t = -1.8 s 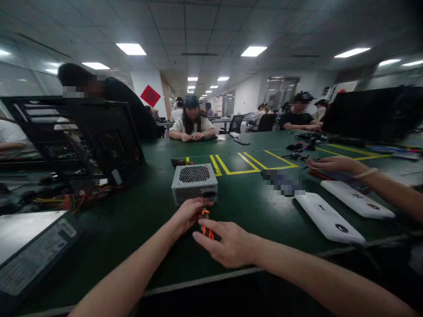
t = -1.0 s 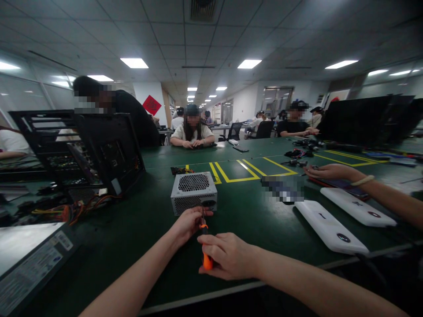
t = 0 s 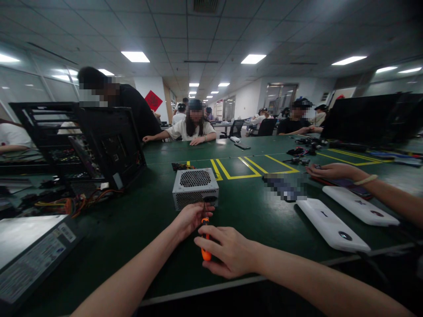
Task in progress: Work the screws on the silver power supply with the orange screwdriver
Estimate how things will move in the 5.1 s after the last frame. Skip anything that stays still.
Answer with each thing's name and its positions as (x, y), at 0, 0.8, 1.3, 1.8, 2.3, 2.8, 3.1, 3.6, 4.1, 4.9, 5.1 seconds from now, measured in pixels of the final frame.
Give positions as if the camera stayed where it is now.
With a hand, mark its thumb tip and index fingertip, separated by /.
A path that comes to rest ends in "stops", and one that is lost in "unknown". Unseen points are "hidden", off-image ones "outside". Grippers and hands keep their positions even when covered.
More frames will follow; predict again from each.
orange and black screwdriver: (206, 233) (214, 232) (214, 234) (213, 234) (213, 233) (213, 236) (212, 236) (213, 234) (224, 234) (224, 230) (224, 230)
left hand: (206, 209)/(211, 204) (203, 203)/(208, 197) (206, 201)/(210, 186) (206, 201)/(209, 187) (202, 202)/(205, 188) stops
right hand: (204, 264)/(198, 243) (206, 249)/(209, 243) (209, 245)/(212, 245) (210, 245)/(208, 241) (211, 240)/(207, 240) (210, 251)/(208, 248) (204, 249)/(209, 247) (208, 244)/(210, 245) (216, 242)/(221, 244) stops

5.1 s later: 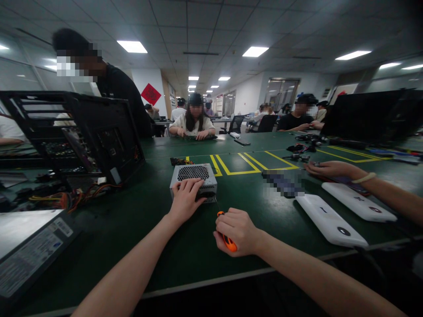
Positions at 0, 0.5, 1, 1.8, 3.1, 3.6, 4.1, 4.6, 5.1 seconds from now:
right hand: (217, 234)/(221, 236) (220, 227)/(222, 231) (221, 231)/(221, 228) (216, 242)/(221, 236) (220, 238)/(218, 232) (217, 242)/(219, 234) (217, 243)/(218, 235) (215, 243)/(219, 237) (217, 238)/(217, 235)

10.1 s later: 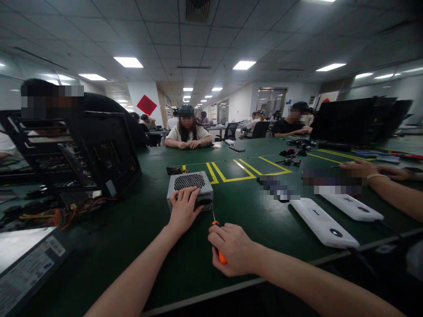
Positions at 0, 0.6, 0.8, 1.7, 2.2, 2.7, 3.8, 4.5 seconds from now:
right hand: (214, 251)/(212, 245) (217, 247)/(214, 243) (213, 248)/(214, 242) (214, 247)/(214, 243) (223, 239)/(221, 237) (224, 236)/(220, 233) (220, 251)/(218, 247) (221, 252)/(216, 246)

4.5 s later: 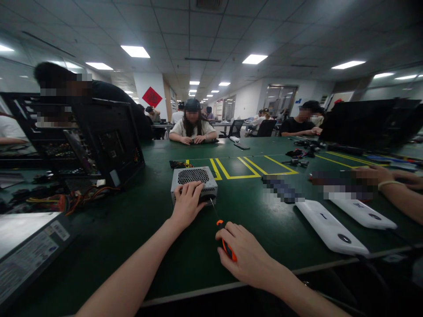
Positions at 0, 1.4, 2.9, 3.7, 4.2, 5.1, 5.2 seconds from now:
orange and black screwdriver: (223, 233) (226, 230) (229, 228) (227, 228) (227, 227) (230, 234) (233, 233)
right hand: (224, 249)/(219, 242) (225, 221)/(223, 224) (226, 216)/(221, 220) (224, 217)/(222, 220) (225, 216)/(223, 219) (229, 225)/(222, 226) (231, 224)/(223, 226)

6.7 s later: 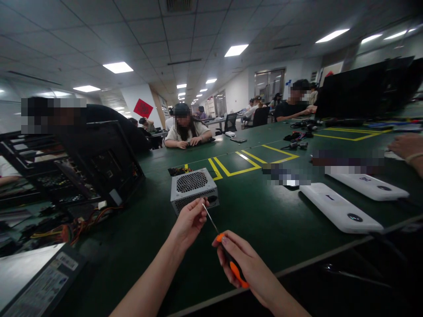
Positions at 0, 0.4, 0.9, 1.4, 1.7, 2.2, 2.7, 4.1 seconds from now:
orange and black screwdriver: (225, 247) (226, 247) (226, 244) (221, 238) stops
left hand: (206, 202)/(206, 201) (207, 202)/(207, 202) (207, 202)/(209, 204) (206, 206)/(208, 204) (206, 207)/(209, 204) (208, 208)/(210, 205) (206, 210)/(208, 205) (212, 207)/(213, 213)
right hand: (220, 236)/(214, 245) (221, 235)/(216, 245) (219, 239)/(220, 240) (217, 232)/(215, 233) (217, 230)/(215, 232) (217, 227)/(215, 229) (215, 230)/(214, 231) (215, 227)/(210, 228)

